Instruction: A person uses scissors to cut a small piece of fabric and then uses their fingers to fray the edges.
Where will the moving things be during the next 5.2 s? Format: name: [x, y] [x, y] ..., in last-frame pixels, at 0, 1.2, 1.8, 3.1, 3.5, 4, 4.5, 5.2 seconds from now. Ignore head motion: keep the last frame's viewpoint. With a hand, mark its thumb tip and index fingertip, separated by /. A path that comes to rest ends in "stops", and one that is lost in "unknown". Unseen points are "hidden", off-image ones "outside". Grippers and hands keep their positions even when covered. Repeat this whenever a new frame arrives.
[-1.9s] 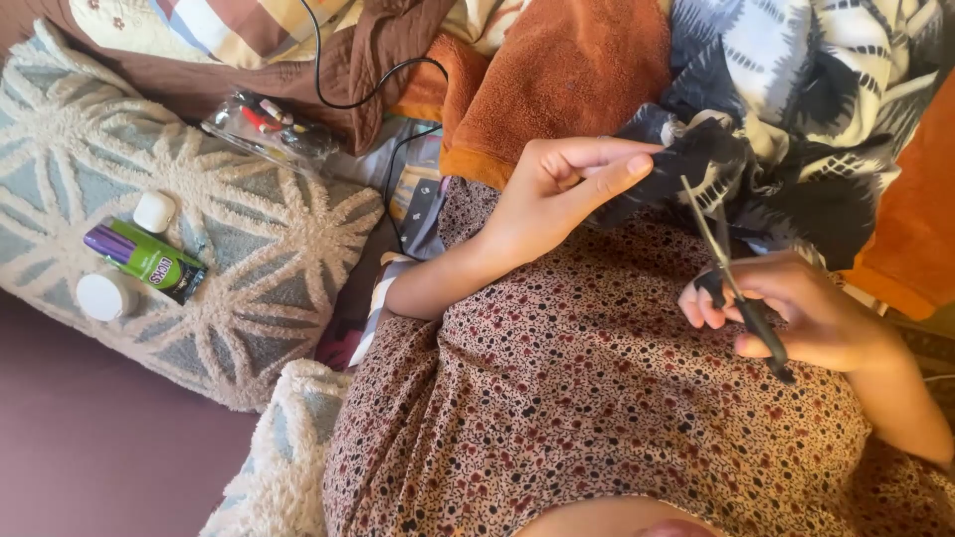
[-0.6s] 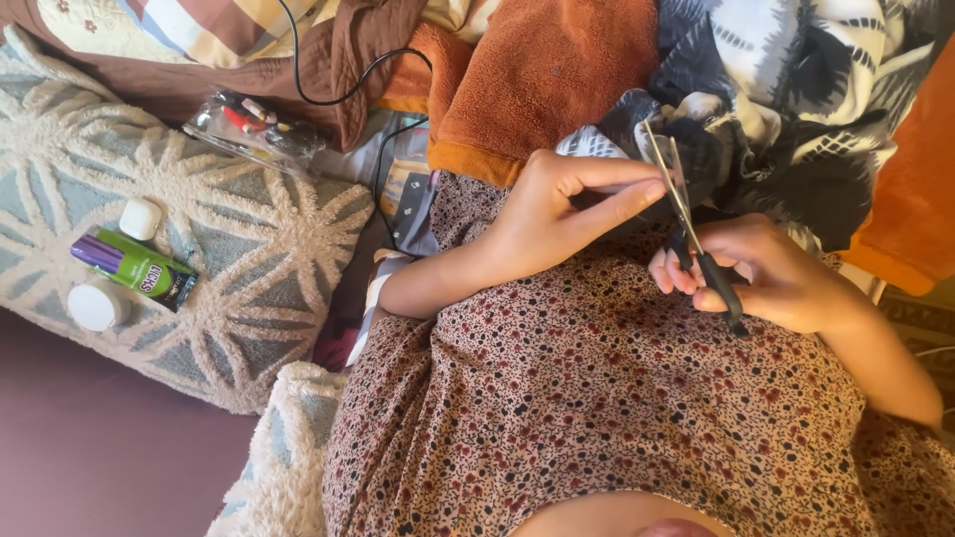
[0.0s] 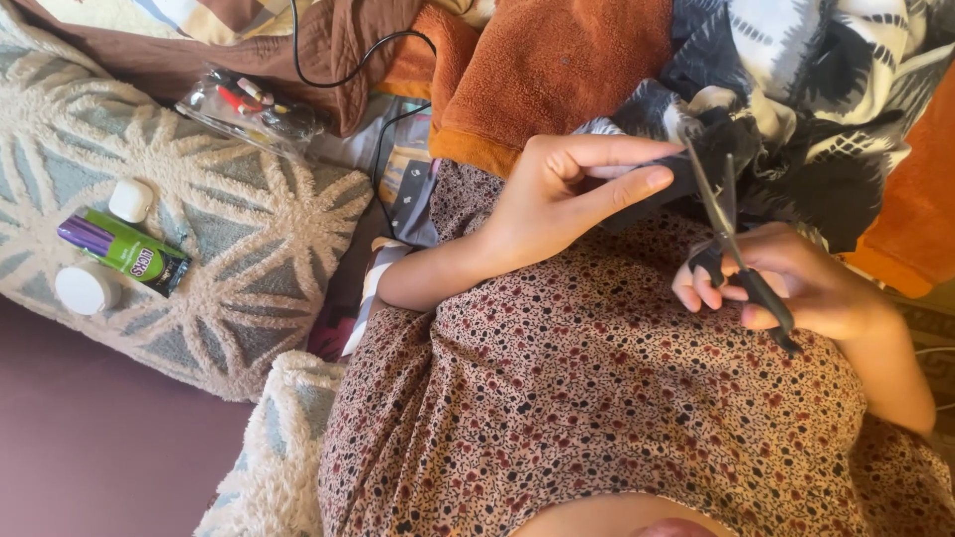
black-handled scissors: [736, 258] [728, 260] [721, 259] [732, 253] [733, 240] [726, 236] [927, 179] [914, 174]
black and white patterned fabric: [776, 119] [765, 115] [769, 118] [808, 120] [813, 117] [816, 122] [832, 103] [813, 100]
left hand: [658, 187]/[680, 147] [650, 177]/[669, 138] [662, 190]/[677, 158] [688, 202]/[701, 182] [684, 193]/[696, 169] [670, 179]/[688, 165] [713, 203]/[757, 178] [689, 234]/[698, 184]
right hand: [742, 320]/[722, 316] [728, 325]/[719, 314] [710, 319]/[702, 304] [758, 321]/[736, 316] [755, 307]/[724, 306] [740, 302]/[734, 312] [844, 223]/[800, 201] [771, 202]/[814, 168]

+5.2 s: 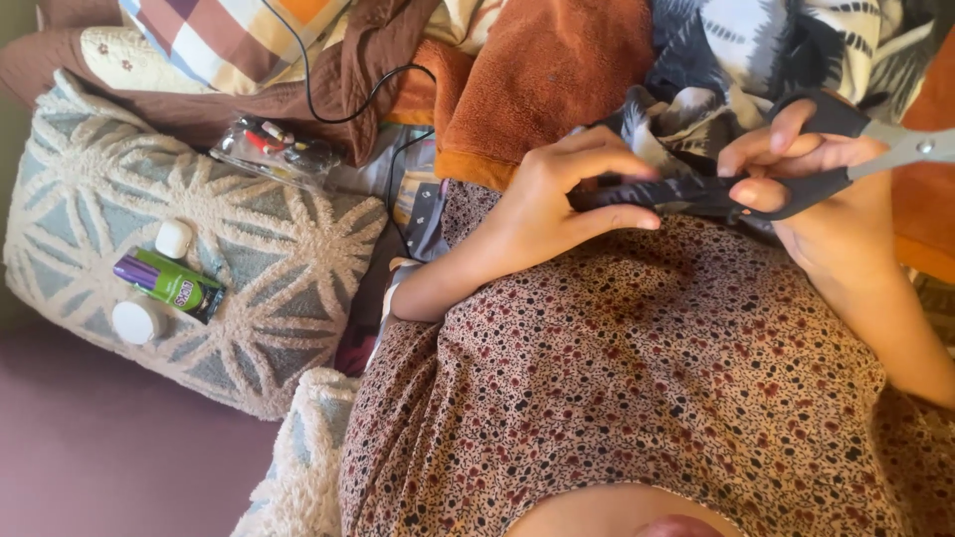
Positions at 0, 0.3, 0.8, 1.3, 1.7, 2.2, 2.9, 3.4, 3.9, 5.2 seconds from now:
black-handled scissors: [865, 152] [864, 161] [854, 168] [845, 164] [833, 159] [847, 193] [843, 254] [850, 252] [775, 260] [734, 312]
black and white patterned fabric: [754, 92] [755, 95] [751, 98] [753, 99] [752, 99] [757, 100] [763, 109] [765, 112] [778, 103] [784, 103]
left hand: [650, 228]/[655, 180] [646, 205]/[660, 202] [637, 190]/[662, 184] [653, 218]/[674, 205] [656, 213]/[670, 207] [655, 223]/[662, 211] [628, 232]/[625, 250] [628, 244]/[626, 255] [641, 177]/[651, 190] [651, 194]/[658, 205]
right hand: [736, 191]/[772, 155] [733, 198]/[767, 163] [728, 210]/[763, 170] [720, 222]/[743, 185] [715, 222]/[731, 183] [710, 233]/[739, 198] [711, 256]/[754, 211] [737, 246]/[757, 210] [701, 227]/[733, 206] [689, 236]/[723, 251]

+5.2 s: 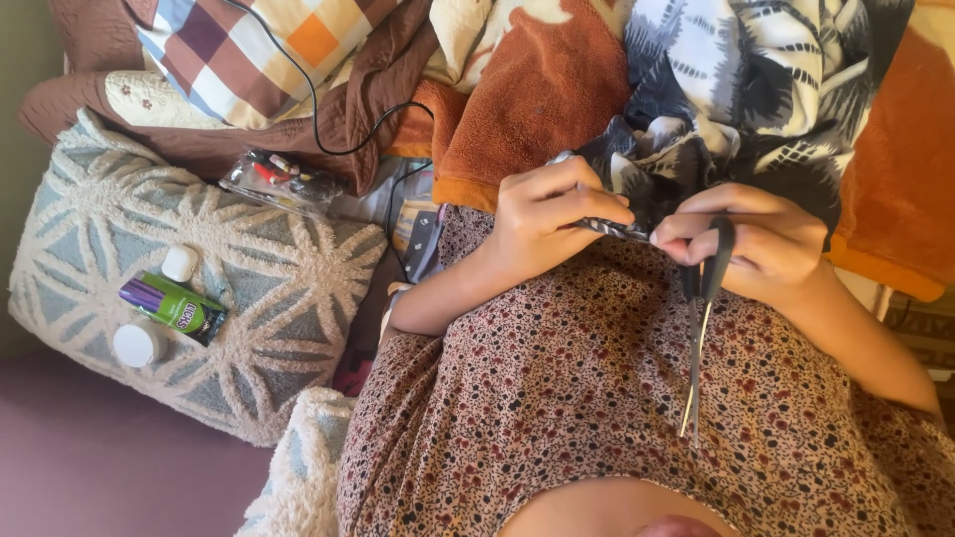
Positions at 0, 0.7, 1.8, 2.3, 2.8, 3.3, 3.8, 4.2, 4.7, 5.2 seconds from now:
black-handled scissors: [704, 306] [712, 300] [685, 310] [690, 301] [728, 288] [756, 281] [772, 268] [787, 241] [790, 239] [775, 111]
left hand: [623, 202]/[629, 211] [636, 222]/[642, 220] [637, 235]/[650, 207] [636, 215]/[649, 209] [639, 222]/[647, 217] [624, 224]/[626, 240] [629, 208]/[633, 233] [655, 228]/[644, 205] [638, 206]/[635, 194] [613, 233]/[621, 232]
right hand: [659, 239]/[690, 250] [661, 255]/[689, 240] [668, 245]/[686, 249] [673, 233]/[693, 240] [670, 242]/[706, 225] [682, 231]/[726, 213] [687, 227]/[729, 204] [697, 217]/[742, 182] [675, 245]/[700, 203] [774, 143]/[802, 132]

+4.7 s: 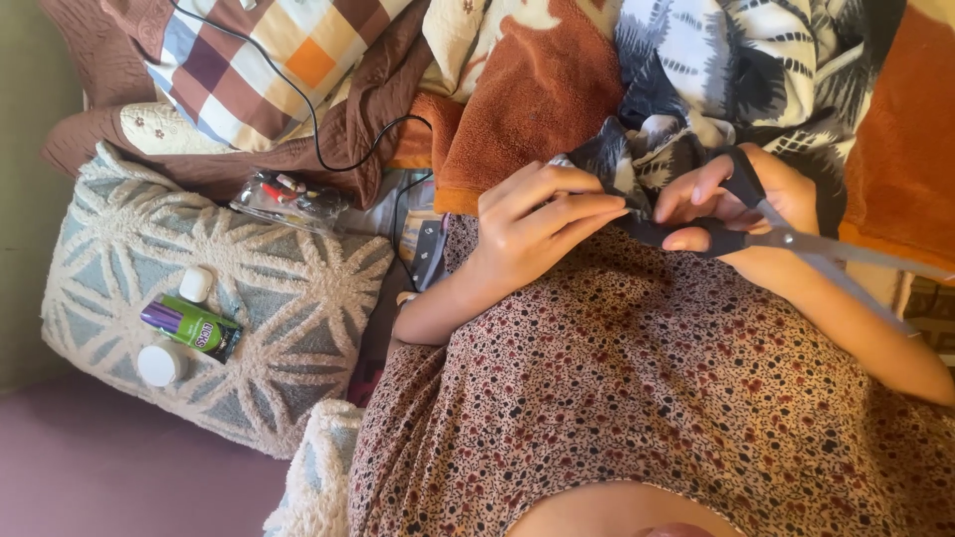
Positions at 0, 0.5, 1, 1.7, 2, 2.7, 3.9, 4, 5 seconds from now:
black-handled scissors: [776, 234] [762, 105] [714, 118] [647, 138] [629, 135] [740, 103] stops
black and white patterned fabric: [719, 110] [709, 129] [711, 132] [739, 96] [729, 99] [735, 115] [736, 118] [736, 118] [657, 101]
left hand: [620, 211]/[615, 199] [595, 239]/[604, 238] [605, 239]/[608, 239] [676, 220]/[677, 215] [668, 207]/[666, 201] [609, 247]/[609, 247] [598, 245]/[614, 245] [606, 247]/[615, 241] [595, 282]/[599, 272]
right hand: [667, 245]/[687, 202] [764, 136]/[792, 123] [759, 168]/[799, 140] [633, 179]/[658, 165] [644, 176]/[643, 157] [673, 238]/[669, 228] [662, 245]/[667, 238] [656, 242]/[657, 231] [531, 116]/[525, 113]

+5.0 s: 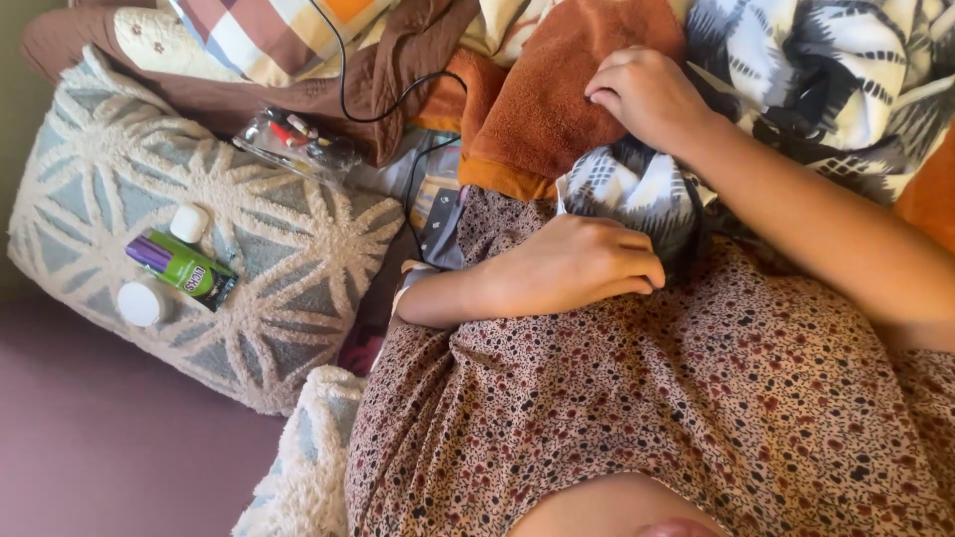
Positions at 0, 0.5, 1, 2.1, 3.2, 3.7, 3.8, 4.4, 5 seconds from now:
black and white patterned fabric: [768, 112] [770, 141] [804, 134] [797, 144] [798, 130] [801, 141] [809, 140] [816, 136] [819, 143]
left hand: [650, 294]/[658, 284] [652, 222]/[663, 200] [659, 207]/[686, 189] [673, 196]/[677, 206] [694, 282]/[695, 281] [668, 204]/[677, 216] [674, 209]/[682, 218] [689, 223]/[666, 243] [689, 229]/[669, 242]
right hand: [592, 97]/[586, 92] [697, 93]/[648, 116] [720, 205]/[705, 192] [725, 192]/[718, 185] [602, 90]/[593, 96] [737, 237]/[747, 224] [723, 238]/[734, 231] [703, 225]/[705, 229] [719, 229]/[716, 231]

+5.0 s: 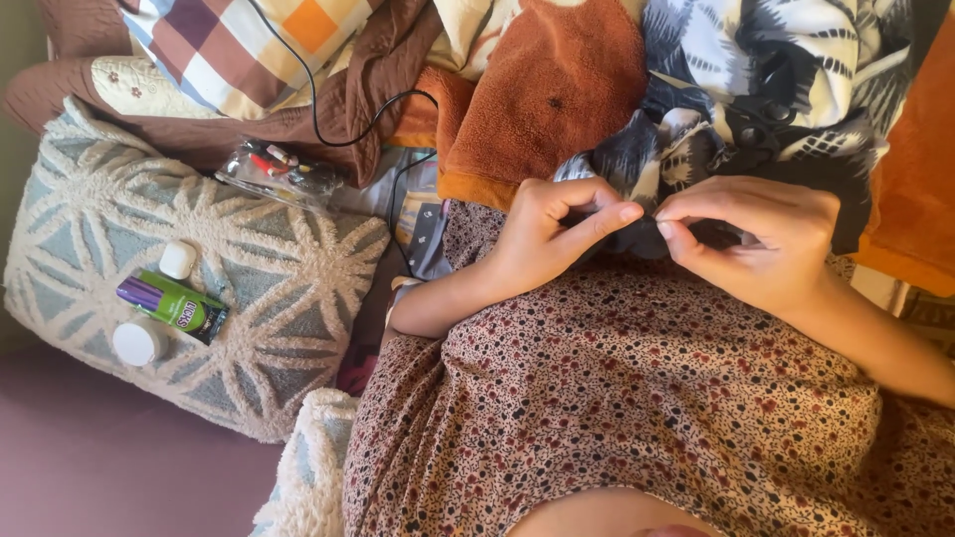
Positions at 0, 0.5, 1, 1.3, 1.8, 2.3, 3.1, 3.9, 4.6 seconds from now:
black-handled scissors: [766, 97] [766, 97] [766, 97] [766, 97] [766, 97] [766, 97] [761, 91] [781, 111] [701, 273]
black and white patterned fabric: [743, 119] [752, 118] [746, 119] [748, 125] [746, 122] [756, 125] [720, 126] [724, 120] [706, 117]
left hand: [634, 214]/[620, 229] [627, 201]/[616, 223] [650, 249]/[649, 214] [647, 235]/[644, 221] [646, 243]/[650, 220] [623, 218]/[621, 228] [624, 257]/[636, 246] [600, 211]/[610, 181] [583, 184]/[593, 169]
right hand: [664, 211]/[662, 214] [649, 228]/[661, 210] [649, 213]/[661, 213] [653, 211]/[666, 217] [675, 214]/[651, 186] [682, 249]/[667, 230] [741, 123]/[757, 97] [796, 147]/[811, 116] [728, 340]/[684, 323]

